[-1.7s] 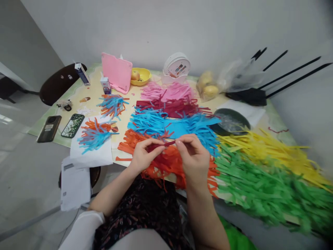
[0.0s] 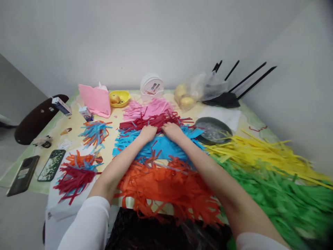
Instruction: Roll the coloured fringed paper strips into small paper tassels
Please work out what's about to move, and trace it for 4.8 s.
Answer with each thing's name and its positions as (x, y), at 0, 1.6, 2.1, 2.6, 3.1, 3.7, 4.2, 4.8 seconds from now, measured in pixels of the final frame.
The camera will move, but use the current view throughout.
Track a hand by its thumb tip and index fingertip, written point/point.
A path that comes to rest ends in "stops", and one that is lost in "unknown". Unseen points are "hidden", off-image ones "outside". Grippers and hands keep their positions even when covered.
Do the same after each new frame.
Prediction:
dark red fringed paper strip: (158, 124) (88, 94) (140, 157) (151, 176) (150, 181) (156, 188) (152, 185) (152, 182)
left hand: (156, 132)/(156, 131) (57, 81)/(58, 81) (129, 160)/(132, 160) (132, 172)/(140, 169) (127, 181)/(133, 191) (141, 185)/(137, 186) (146, 190)/(139, 189) (132, 181)/(138, 185)
right hand: (163, 130)/(163, 131) (157, 122)/(158, 119) (140, 166)/(140, 145) (173, 179)/(156, 169) (180, 184)/(161, 196) (172, 207)/(153, 166) (159, 189)/(165, 194) (168, 185)/(169, 189)

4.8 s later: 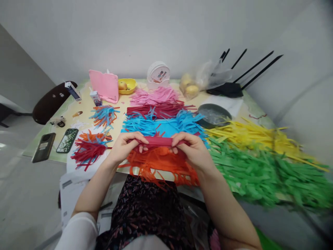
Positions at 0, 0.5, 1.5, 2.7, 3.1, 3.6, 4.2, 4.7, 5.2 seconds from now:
dark red fringed paper strip: (159, 141) (158, 141) (157, 141) (155, 144) (150, 138) (158, 140) (153, 125) (152, 134) (152, 145)
left hand: (143, 140)/(147, 144) (148, 142)/(148, 135) (148, 142)/(151, 136) (151, 149)/(154, 150) (145, 147)/(151, 147) (157, 138)/(160, 136) (144, 118)/(145, 119) (153, 124)/(153, 122) (153, 135)/(154, 136)
right hand: (172, 142)/(172, 146) (167, 143)/(167, 136) (169, 142)/(166, 137) (165, 157)/(155, 155) (152, 150)/(151, 152) (156, 139)/(158, 138) (199, 108)/(199, 106) (188, 110)/(187, 109) (157, 133)/(154, 135)

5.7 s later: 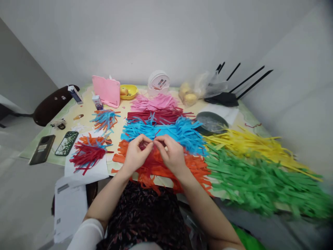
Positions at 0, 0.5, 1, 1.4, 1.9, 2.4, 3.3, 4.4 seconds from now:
dark red fringed paper strip: (151, 154) (152, 155) (150, 154) (148, 149) (90, 119) (98, 118) (102, 119) (102, 119)
left hand: (154, 143)/(152, 146) (155, 146)/(152, 148) (150, 144)/(150, 142) (150, 141)/(150, 140) (83, 109)/(86, 108) (113, 116)/(115, 117) (153, 107)/(154, 108) (156, 105)/(155, 101)
right hand: (155, 142)/(154, 144) (155, 142)/(155, 146) (152, 141)/(151, 144) (155, 136)/(157, 143) (154, 136)/(151, 135) (170, 101)/(168, 102) (161, 107)/(162, 105) (160, 105)/(161, 105)

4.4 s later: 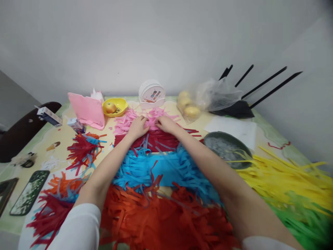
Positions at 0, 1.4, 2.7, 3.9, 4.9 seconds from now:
pink fringed paper strip: (151, 119) (72, 83) outside outside outside
left hand: (149, 127)/(149, 121) (53, 79)/(49, 80) (133, 219)/(144, 213) outside/(141, 248) outside/(127, 247)
right hand: (154, 125)/(157, 125) (157, 117)/(157, 115) outside/(162, 241) outside outside

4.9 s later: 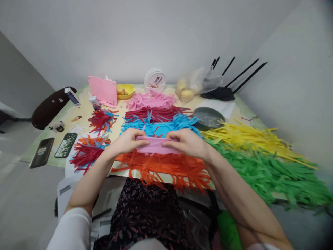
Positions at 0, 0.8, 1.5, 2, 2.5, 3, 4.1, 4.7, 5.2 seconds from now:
pink fringed paper strip: (156, 145) (156, 142) (155, 139) (155, 139) (155, 138) (158, 139) (157, 139) (158, 146) (155, 145)
left hand: (150, 142)/(143, 146) (144, 139)/(147, 138) (147, 140)/(145, 135) (144, 138)/(147, 137) (147, 140)/(141, 141) (145, 141)/(152, 141) (145, 141)/(149, 142) (148, 144)/(152, 145) (153, 141)/(156, 143)
right hand: (161, 144)/(171, 148) (168, 140)/(164, 140) (164, 139)/(162, 133) (168, 139)/(164, 138) (165, 139)/(163, 134) (167, 139)/(161, 137) (168, 141)/(164, 142) (162, 150)/(155, 138) (155, 146)/(151, 146)

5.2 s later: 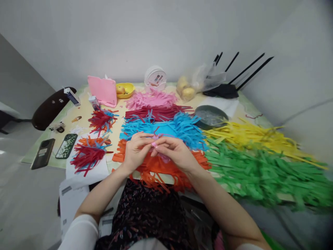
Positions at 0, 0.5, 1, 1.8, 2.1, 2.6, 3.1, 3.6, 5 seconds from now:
pink fringed paper strip: (156, 147) (168, 138) (160, 139) (159, 146) (152, 156) (150, 160) (152, 158) (147, 159) (139, 152)
left hand: (154, 142)/(157, 143) (168, 133)/(169, 132) (152, 121)/(154, 122) (161, 133)/(160, 133) (154, 138)/(156, 138) (152, 142)/(153, 143) (152, 142)/(153, 144) (153, 144)/(153, 146) (130, 135)/(132, 137)
right hand: (155, 147)/(152, 147) (167, 133)/(166, 133) (197, 112)/(199, 110) (167, 134)/(168, 133) (160, 140)/(159, 138) (154, 139)/(154, 141) (154, 142)/(154, 143) (154, 144)/(153, 144) (152, 139)/(150, 138)

